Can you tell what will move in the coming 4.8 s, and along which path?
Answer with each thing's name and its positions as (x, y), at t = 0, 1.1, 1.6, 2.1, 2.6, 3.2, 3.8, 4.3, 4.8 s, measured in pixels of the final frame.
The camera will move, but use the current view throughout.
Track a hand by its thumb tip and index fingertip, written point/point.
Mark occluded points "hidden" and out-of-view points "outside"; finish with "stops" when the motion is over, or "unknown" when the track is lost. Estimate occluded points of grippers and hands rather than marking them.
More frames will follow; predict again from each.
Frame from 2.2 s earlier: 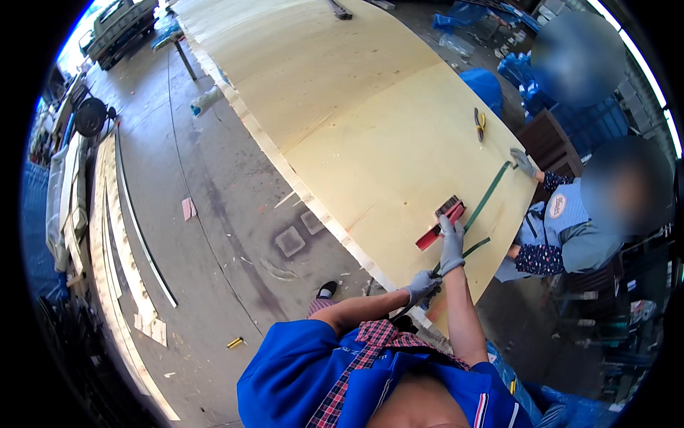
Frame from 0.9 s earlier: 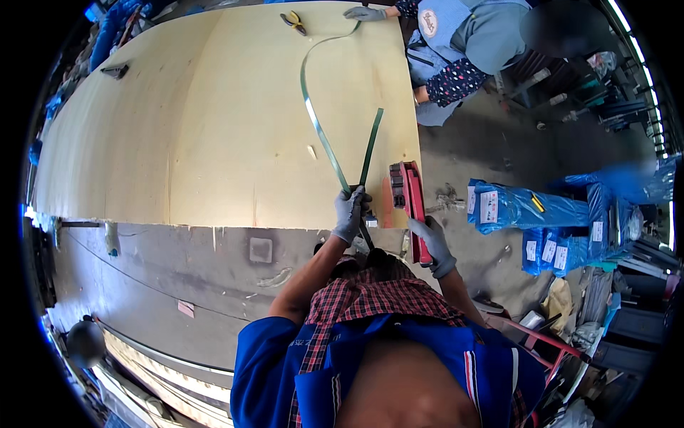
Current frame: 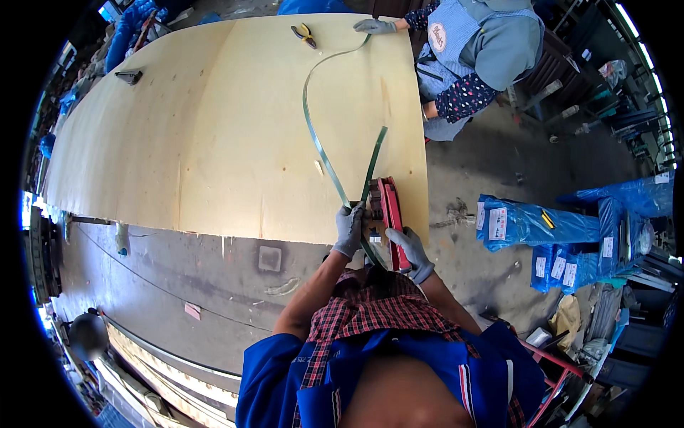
red strapping tensioner: (389, 217) (384, 208) (382, 213) (384, 196) (384, 196) (389, 193) (394, 206) (403, 217) (407, 214)
green plastic strap: (339, 188) (353, 193) (343, 189) (352, 219) (384, 182) (354, 165) (357, 169) (358, 168) (358, 176)
left hand: (362, 203)/(364, 207) (375, 211)/(364, 197) (355, 217)/(351, 212) (343, 283)/(350, 288) (347, 237)/(369, 241) (355, 167)/(364, 170) (359, 171)/(364, 176) (360, 174)/(364, 181) (360, 181)/(362, 185)
right hand: (390, 230)/(390, 236) (380, 213)/(377, 215) (387, 204)/(378, 206) (395, 189)/(396, 196) (377, 189)/(369, 199) (390, 218)/(381, 202) (383, 209)/(388, 201) (382, 204)/(379, 193) (382, 202)/(386, 197)

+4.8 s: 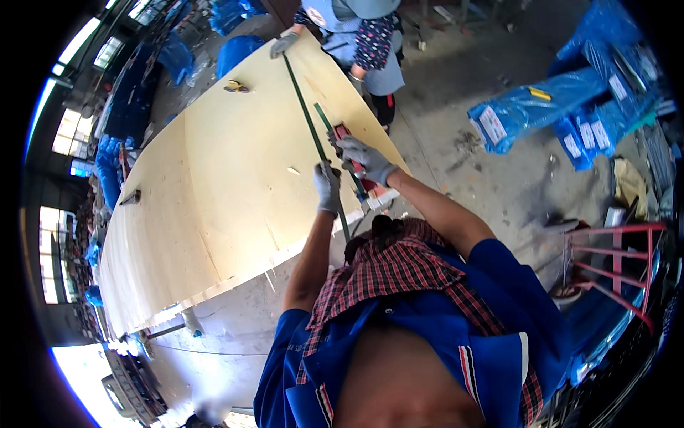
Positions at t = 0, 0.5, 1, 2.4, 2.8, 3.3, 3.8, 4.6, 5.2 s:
green plastic strap: (323, 158) (332, 133) (329, 141) (319, 138) (318, 126) (306, 134) (317, 144) (331, 147) (330, 136)
left hand: (325, 161)/(332, 163) (331, 134)/(339, 138) (327, 145)/(335, 150) (311, 140)/(322, 144) (314, 135)/(326, 138) (302, 135)/(317, 140) (323, 146)/(332, 152) (333, 193)/(344, 191) (154, 264)/(147, 273)
right hand: (350, 165)/(348, 158) (357, 162)/(351, 158) (358, 161)/(350, 157) (307, 98)/(313, 106) (302, 101)/(309, 100) (313, 135)/(318, 140) (373, 245)/(366, 245) (329, 142)/(328, 146) (332, 137)/(328, 142)

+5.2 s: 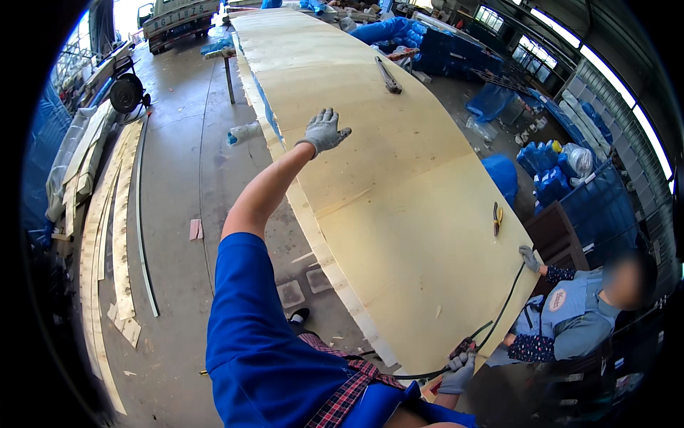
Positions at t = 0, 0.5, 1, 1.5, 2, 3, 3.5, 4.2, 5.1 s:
green plastic strap: (476, 351) (475, 330) (467, 335) (454, 333) (445, 349) (443, 339) (464, 337) (461, 337) (457, 344)
long thin wood sliver: hidden hidden (475, 346) (460, 341) (453, 357) hidden hidden hidden hidden
left hand: (350, 131)/(335, 112) (311, 94)/(301, 82) (307, 109)/(297, 103) (365, 174)/(361, 160) (448, 328)/(446, 329) (436, 344)/(436, 349) (463, 339)/(461, 343) (459, 337)/(450, 340) (454, 347)/(449, 355)
right hand: (475, 352)/(471, 350) (461, 335)/(457, 335) (458, 340)/(454, 340) (447, 334)/(444, 333) (437, 352)/(433, 349) (427, 426)/(437, 422) (434, 393)/(456, 380) (454, 388)/(459, 385) (478, 374)/(478, 374)

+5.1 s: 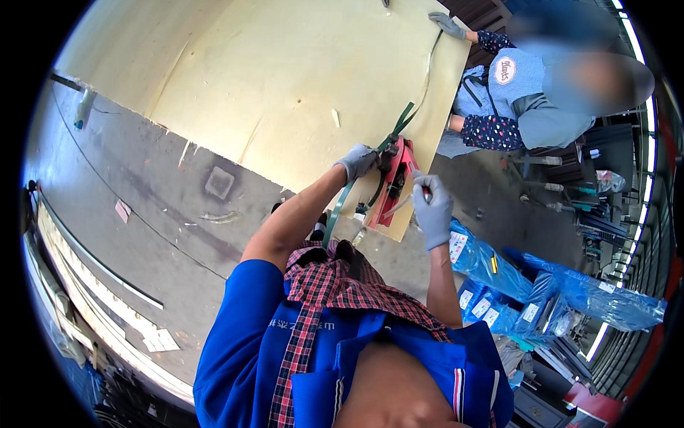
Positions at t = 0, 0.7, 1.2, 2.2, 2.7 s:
red strapping tensioner: (392, 179) (393, 168) stops
green plastic strap: (382, 147) (386, 150) (375, 164) (385, 154) (378, 156)
left hand: (379, 151)/(379, 163) (387, 166)/(385, 175) (369, 184)/(364, 181) (371, 164)/(368, 160) (363, 168)/(365, 166)
right hand: (419, 184)/(420, 184) (400, 188)/(400, 184) (385, 191)/(392, 189) (450, 93)/(448, 99) (428, 171)/(429, 168)

